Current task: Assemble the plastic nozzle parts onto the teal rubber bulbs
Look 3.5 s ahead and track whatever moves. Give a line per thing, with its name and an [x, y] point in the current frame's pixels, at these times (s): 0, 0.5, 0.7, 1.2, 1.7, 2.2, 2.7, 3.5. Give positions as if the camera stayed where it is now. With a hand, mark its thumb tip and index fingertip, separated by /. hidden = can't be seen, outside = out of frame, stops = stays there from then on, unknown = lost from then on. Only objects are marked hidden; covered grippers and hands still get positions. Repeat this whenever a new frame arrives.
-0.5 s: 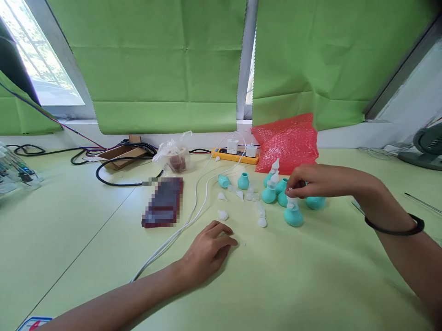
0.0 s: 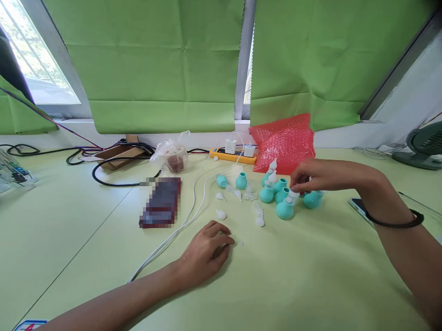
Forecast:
clear plastic nozzle connector: [258, 211] [258, 211] [258, 211] [258, 211] [258, 211] [258, 211] [223, 218] [230, 232]
white plastic nozzle piece: [260, 222] [260, 222] [260, 222] [272, 232] [284, 244] [290, 232] stops
small white nozzle tip: [220, 196] [220, 196] [220, 196] [220, 196] [214, 212] [211, 208] stops
translucent nozzle tip: [238, 194] [238, 194] [236, 195] [233, 196] [234, 217] [237, 212] hidden hidden
clear plastic nozzle connector: [248, 195] [248, 195] [244, 198] [234, 206] [226, 214] stops
left hand: [225, 246]/[238, 246] [228, 247]/[239, 245] [227, 247]/[239, 247] [226, 249]/[236, 247] [221, 240]/[233, 240] [236, 265]/[250, 251] [223, 231]/[224, 225] [227, 235]/[226, 234]
right hand: [293, 190]/[299, 196] [282, 188]/[277, 177] [241, 205]/[229, 193] [233, 206]/[226, 199] [236, 220]/[220, 214] [257, 227]/[242, 219] [223, 221]/[216, 214] [229, 245]/[219, 220]

